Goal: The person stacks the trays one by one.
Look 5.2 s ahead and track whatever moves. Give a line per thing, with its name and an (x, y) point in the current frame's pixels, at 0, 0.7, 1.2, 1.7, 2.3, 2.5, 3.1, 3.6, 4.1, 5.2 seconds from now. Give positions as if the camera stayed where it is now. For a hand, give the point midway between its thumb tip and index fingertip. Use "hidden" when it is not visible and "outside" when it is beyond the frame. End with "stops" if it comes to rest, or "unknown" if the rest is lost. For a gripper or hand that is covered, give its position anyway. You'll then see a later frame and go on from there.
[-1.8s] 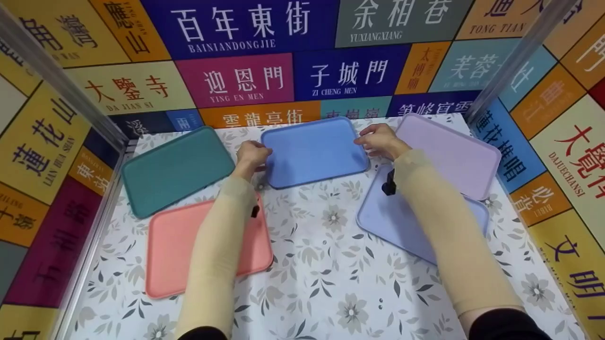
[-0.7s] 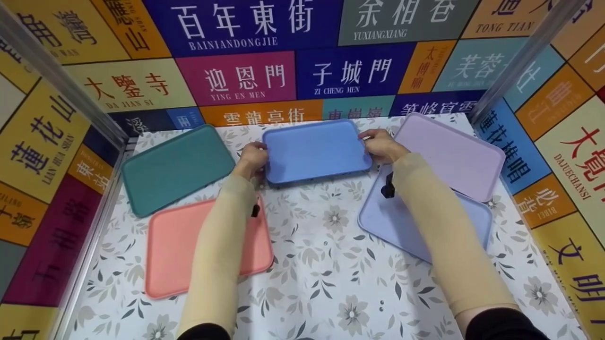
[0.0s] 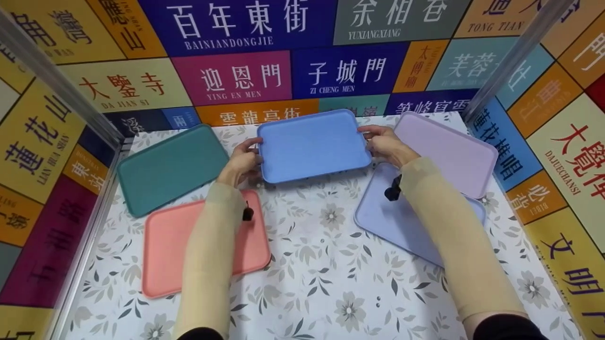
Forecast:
blue tray: (313, 145) (307, 140) (310, 139) (313, 139) (320, 140) (323, 142) (311, 147) (307, 151) (307, 152) (310, 158)
left hand: (269, 147) (262, 145) (267, 145) (270, 146) (278, 145) (275, 142) (271, 131) (274, 131) (278, 136) (281, 156)
right hand: (368, 135) (368, 135) (354, 149) (333, 156) (345, 154) (350, 155) (354, 152) (353, 150) (354, 145) (349, 145)

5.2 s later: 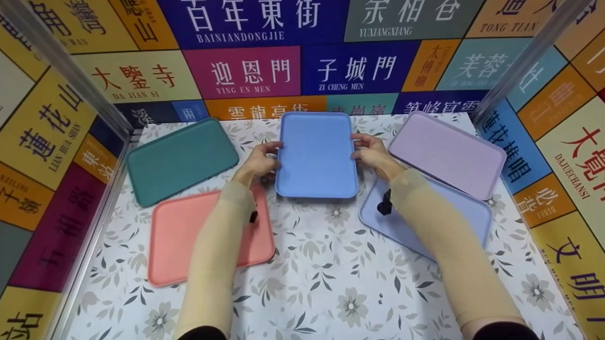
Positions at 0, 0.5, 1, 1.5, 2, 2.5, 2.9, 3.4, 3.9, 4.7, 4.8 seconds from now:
left hand: (288, 151) (286, 154) (288, 154) (289, 155) (278, 152) (255, 163) (230, 178) (198, 199) (169, 217) (162, 223) (162, 223)
right hand: (356, 143) (354, 146) (358, 146) (358, 147) (355, 147) (325, 162) (299, 180) (281, 194) (268, 204) stops

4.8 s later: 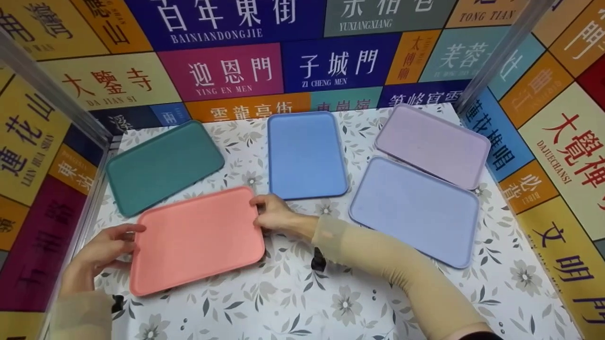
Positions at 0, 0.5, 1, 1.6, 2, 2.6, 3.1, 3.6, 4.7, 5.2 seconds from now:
coral pink tray: (198, 240) (195, 235) (199, 221) (215, 202) (223, 185) (223, 160) (231, 153) (240, 150) (246, 154) (244, 163)
left hand: (147, 233) (148, 229) (153, 216) (166, 197) (172, 182) (178, 168) (191, 165) (200, 162) (200, 160) (214, 151)
right hand: (259, 210) (259, 206) (263, 191) (277, 172) (287, 157) (292, 154) (275, 158) (277, 158) (290, 158) (294, 158)

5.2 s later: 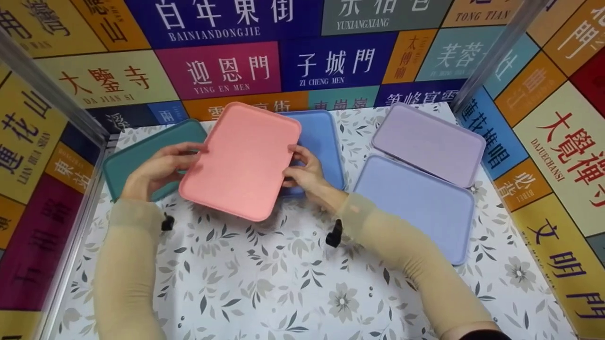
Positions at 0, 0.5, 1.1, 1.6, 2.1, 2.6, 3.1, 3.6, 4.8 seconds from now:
coral pink tray: (242, 161) (253, 162) (273, 150) (299, 144) (305, 148) stops
left hand: (212, 148) (223, 151) (241, 146) (267, 144) (277, 148) (276, 146) (276, 154) (277, 154) (330, 153)
right hand: (291, 156) (302, 150) (319, 137) (340, 130) (345, 136) (343, 138) (343, 139) (343, 143) (378, 166)

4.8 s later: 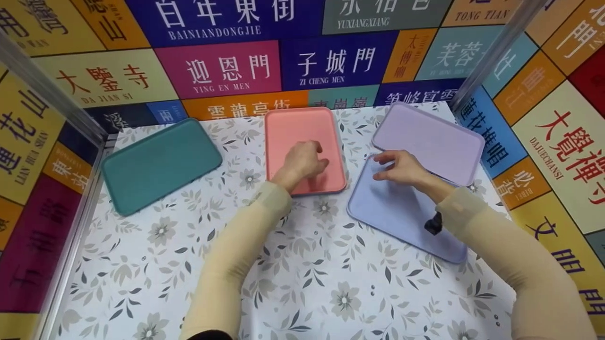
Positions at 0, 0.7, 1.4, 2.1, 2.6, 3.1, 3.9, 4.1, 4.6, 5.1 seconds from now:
pale lavender-blue tray: (411, 207) (411, 207) (411, 207) (410, 208) (412, 207) (414, 201) (411, 182) (407, 175) (395, 154) (384, 135)
left hand: (331, 152) (357, 166) (371, 176) (368, 179) (368, 179) (368, 168) (364, 151) (359, 145) (342, 132) (331, 126)
right hand: (379, 165) (411, 181) (458, 198) (470, 215) (476, 214) (472, 209) (472, 184) (471, 177) (464, 157) (441, 150)

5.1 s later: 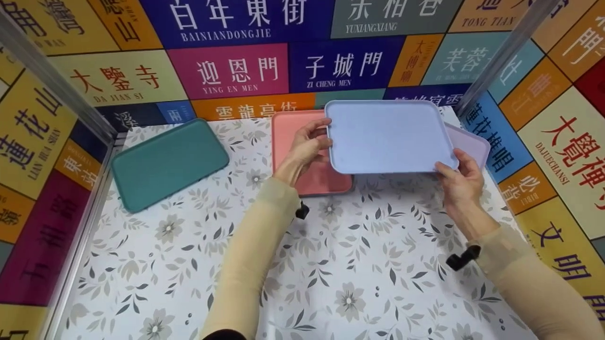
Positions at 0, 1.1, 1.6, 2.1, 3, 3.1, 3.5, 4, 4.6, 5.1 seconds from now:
pale lavender-blue tray: (390, 137) (381, 125) (369, 128) (345, 141) (335, 138) (332, 138) (319, 143) (313, 148) stops
left hand: (338, 128) (336, 128) (319, 116) (314, 117) (301, 131) (298, 133) (288, 142) (281, 149) stops
right hand: (446, 153) (403, 145) (402, 142) (393, 143) (379, 133) (375, 132) (360, 134) (352, 140) stops

